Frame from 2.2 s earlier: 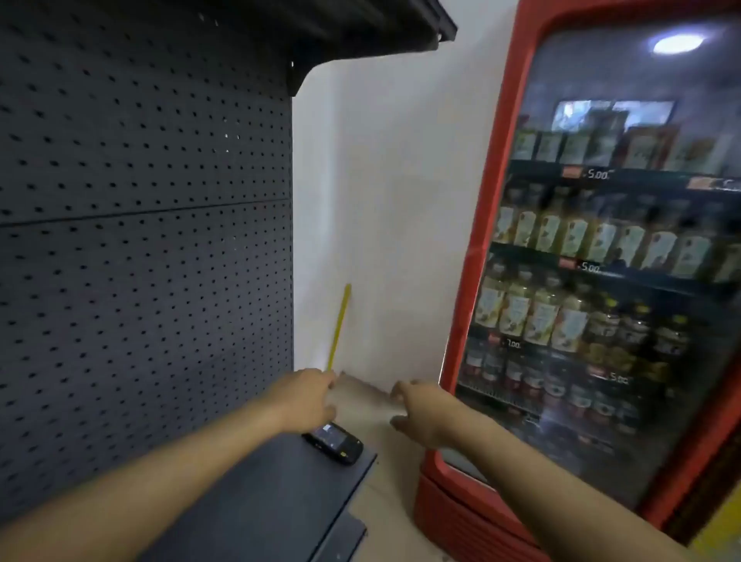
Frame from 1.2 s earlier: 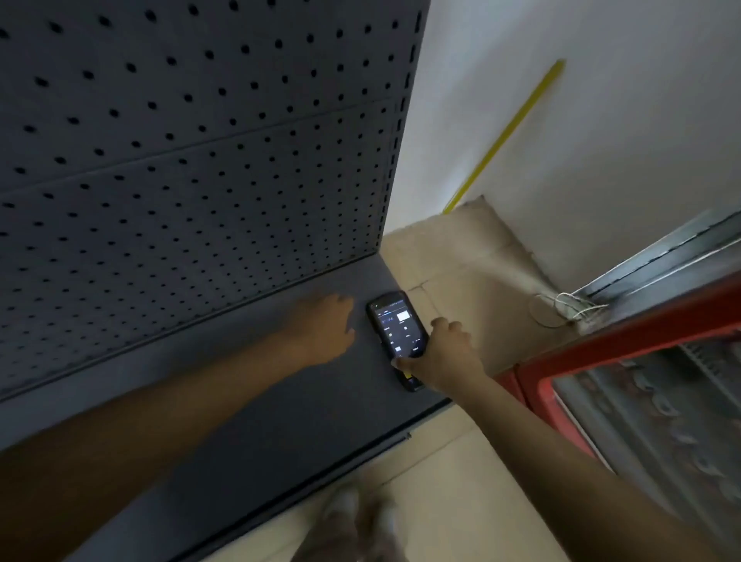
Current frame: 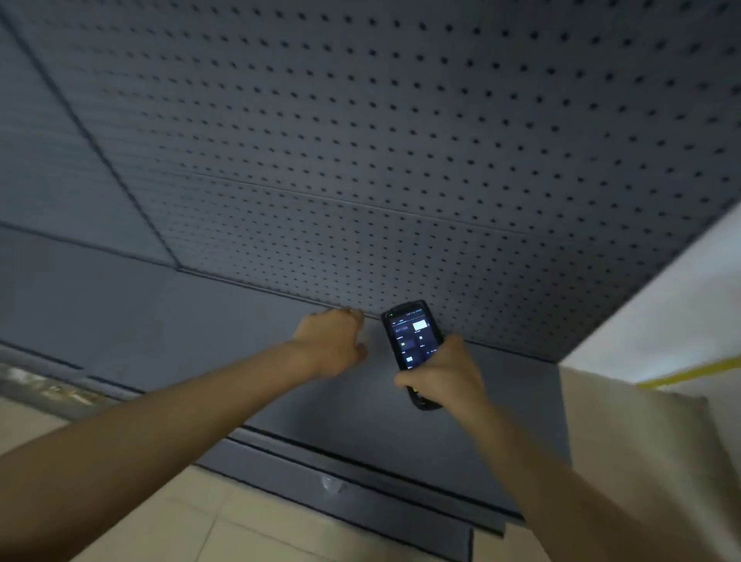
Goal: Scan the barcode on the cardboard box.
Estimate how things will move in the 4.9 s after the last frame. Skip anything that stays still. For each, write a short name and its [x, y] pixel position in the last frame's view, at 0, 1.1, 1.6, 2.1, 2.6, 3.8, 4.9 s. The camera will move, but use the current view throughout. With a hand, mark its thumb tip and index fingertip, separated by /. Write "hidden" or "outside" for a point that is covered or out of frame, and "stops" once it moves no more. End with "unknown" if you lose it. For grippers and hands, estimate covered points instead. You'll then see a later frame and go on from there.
black handheld scanner phone: [417, 351] outside outside outside outside outside outside
left hand: [365, 342]/[359, 320] outside outside outside outside outside outside
right hand: [389, 381]/[426, 357] outside outside outside outside outside outside

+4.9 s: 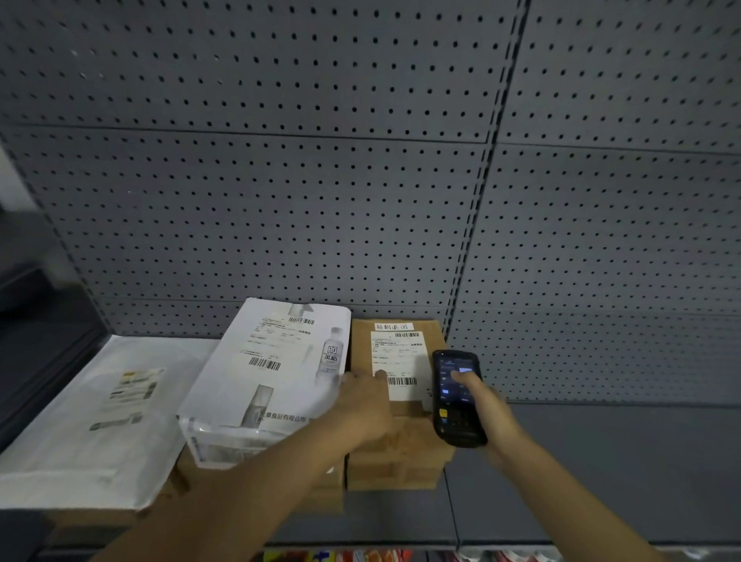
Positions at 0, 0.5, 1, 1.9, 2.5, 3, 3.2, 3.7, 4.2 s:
black handheld scanner phone: [459, 396] [503, 439] [541, 483] [536, 488] [644, 454] [571, 551] outside outside outside
small taped cardboard box labeled 济宁: [398, 373] [412, 404] [427, 439] [423, 443] [453, 339] [417, 290] [403, 290] [393, 279] [393, 290]
left hand: [381, 406]/[375, 381] [399, 433]/[387, 397] [415, 476]/[395, 446] [416, 495]/[406, 460] [435, 418]/[444, 372] [388, 371]/[346, 277] [373, 368]/[323, 277] [357, 368]/[314, 276] [355, 380]/[318, 286]
right hand: [448, 375]/[454, 385] [492, 416]/[485, 426] [528, 462]/[513, 470] [518, 479]/[511, 468] [621, 477]/[584, 426] outside/[480, 526] outside/[451, 533] outside/[427, 530] outside

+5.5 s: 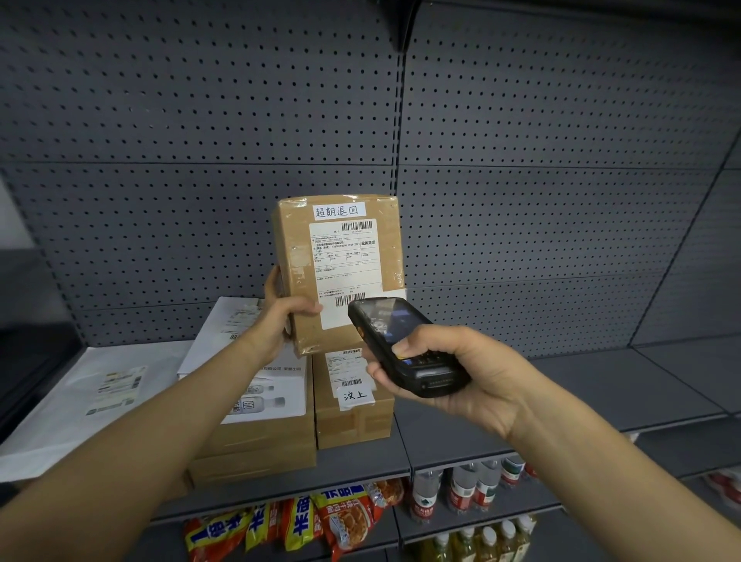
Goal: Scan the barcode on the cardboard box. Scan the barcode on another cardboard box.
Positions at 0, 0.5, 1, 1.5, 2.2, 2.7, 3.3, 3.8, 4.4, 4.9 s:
black handheld scanner phone: [406, 345] [403, 345] [462, 323] [509, 329] [492, 358] [487, 358] [403, 370] [406, 374] [426, 405] [434, 424]
small taped cardboard box labeled 济宁: [342, 272] [341, 273] [409, 287] [476, 309] [460, 343] [457, 343] [475, 385] stops
small cardboard box labeled 汶上: [352, 397] [352, 397] [352, 397] [352, 397] [352, 397] [352, 397] [351, 385] [363, 394] [378, 425] [382, 434]
left hand: [321, 312]/[285, 269] [320, 312]/[288, 271] [394, 315]/[377, 311] [445, 336]/[439, 341] [449, 368]/[448, 381] [442, 366]/[433, 383] [356, 382]/[324, 369] [354, 385]/[322, 391] [365, 408]/[334, 418] [377, 436]/[354, 462]
right hand: [395, 367]/[368, 350] [389, 370]/[368, 351] [445, 347]/[445, 312] [494, 345]/[494, 321] [481, 369]/[481, 356] [477, 375]/[482, 351] [397, 384]/[393, 364] [398, 385]/[393, 371] [422, 423]/[413, 402] [431, 448]/[425, 415]

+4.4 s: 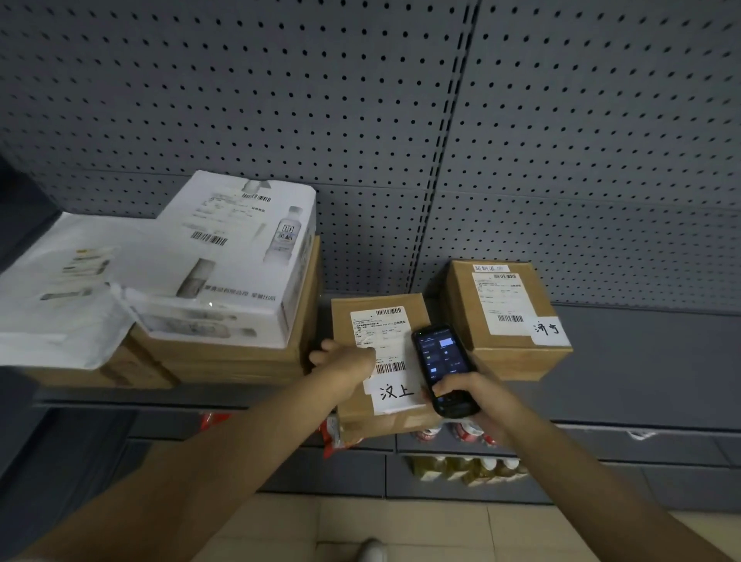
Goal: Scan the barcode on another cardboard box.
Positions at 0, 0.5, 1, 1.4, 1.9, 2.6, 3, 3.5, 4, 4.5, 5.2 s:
black handheld scanner phone: [446, 370] [451, 395] [455, 408] [523, 333] [726, 313] [727, 347] [690, 351] [656, 296] [664, 277] [621, 279] [618, 274]
small cardboard box labeled 汶上: [384, 363] [386, 378] [387, 383] [417, 277] [492, 89] [478, 103] [463, 118] [513, 211] [560, 255] [548, 268] [544, 268]
left hand: [368, 347]/[330, 348] [373, 391]/[346, 400] [375, 423]/[370, 405] [398, 336]/[361, 279] [443, 203]/[355, 99] [435, 213]/[354, 112] [422, 217]/[346, 127] [474, 255]/[440, 224] [538, 254]/[519, 266] [523, 267]/[517, 291] [520, 256]/[486, 290]
right hand: [433, 397]/[430, 356] [437, 428]/[443, 375] [438, 448]/[441, 388] [491, 374]/[491, 311] outside/[557, 280] outside/[547, 307] [699, 478]/[537, 313] [606, 341]/[601, 265] [632, 297]/[635, 264] [610, 299]/[593, 269] [607, 295]/[593, 265]

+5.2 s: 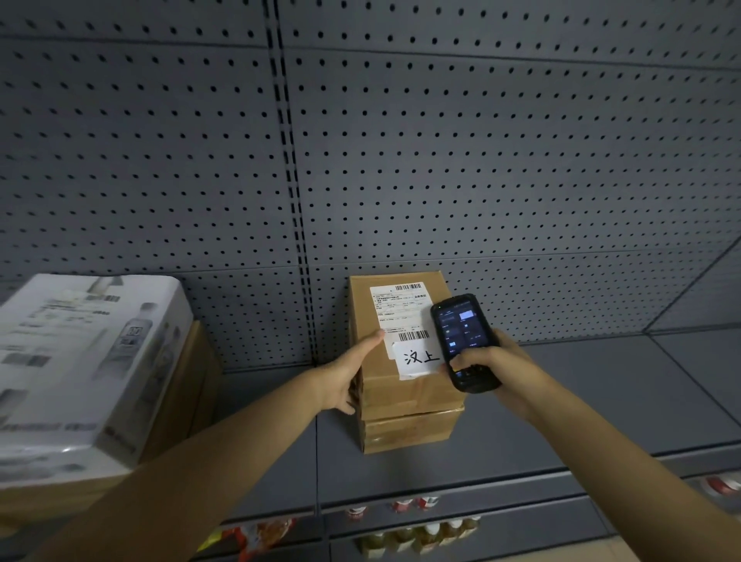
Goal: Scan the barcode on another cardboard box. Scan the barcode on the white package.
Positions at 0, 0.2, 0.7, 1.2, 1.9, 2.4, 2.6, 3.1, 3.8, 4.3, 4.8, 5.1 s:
black handheld scanner phone: [465, 343] [453, 332] [204, 358] [84, 394] [64, 411] outside outside hidden outside [204, 495] [293, 459] [312, 445]
white box with bottle print: [81, 369] [81, 369] [81, 369] [80, 372] [53, 362] [131, 246] [175, 249] [206, 280] [170, 284] [170, 373] [234, 410] [263, 411]
left hand: [385, 329]/[372, 359] [364, 320]/[342, 347] [87, 338]/[95, 324] outside/[8, 379] outside outside/[49, 266] [37, 383]/[82, 258] [97, 409]/[117, 282] [56, 406]/[89, 282] [87, 428]/[145, 379] [190, 402]/[210, 402] [227, 397]/[247, 407]
right hand: [453, 369]/[448, 333] [432, 363]/[438, 321] [175, 390]/[187, 352] [46, 424]/[64, 391] [12, 476]/[67, 387] outside unknown

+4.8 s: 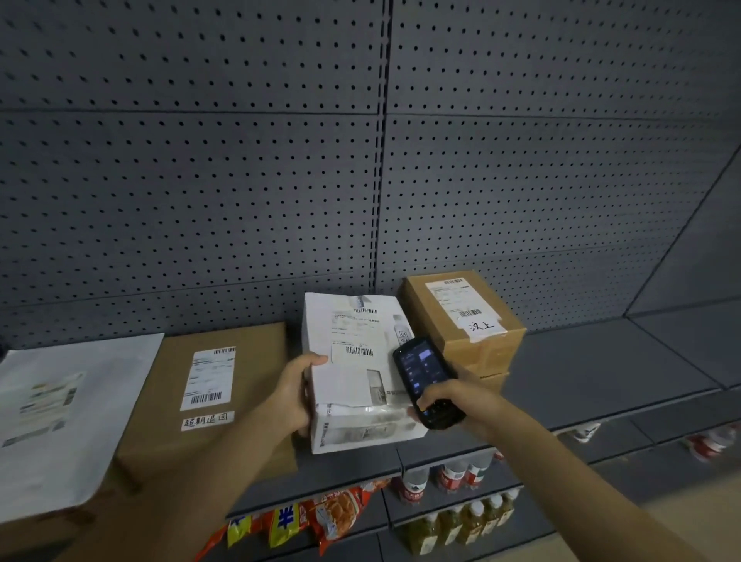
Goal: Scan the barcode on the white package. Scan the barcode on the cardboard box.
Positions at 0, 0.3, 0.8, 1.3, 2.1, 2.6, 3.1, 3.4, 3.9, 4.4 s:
black handheld scanner phone: [430, 381] [426, 384] [420, 385] [401, 388] [279, 380] [298, 397] [304, 404] [312, 386] [380, 301] [483, 397]
white box with bottle print: [360, 367] [367, 378] [370, 385] [372, 384] [380, 385] stops
wide flat cardboard box: [208, 392] [208, 392] [208, 392] [208, 392] [218, 393] [245, 404] [244, 404] [247, 386] [298, 262] [386, 255]
left hand: [332, 361]/[339, 365] [343, 366]/[352, 377] [344, 385]/[358, 383] [339, 385]/[343, 383] [162, 400]/[150, 394] [183, 402]/[162, 399] [198, 406]/[198, 431] [200, 390]/[209, 395] [243, 308]/[241, 279] [342, 324]/[314, 268]
right hand: [418, 408]/[415, 377] [419, 408]/[414, 380] [414, 407]/[408, 380] [392, 410]/[387, 383] [259, 398]/[261, 379] [284, 422]/[280, 395] [290, 434]/[289, 399] [299, 418]/[298, 380] [356, 337]/[366, 287] [477, 452]/[431, 382]

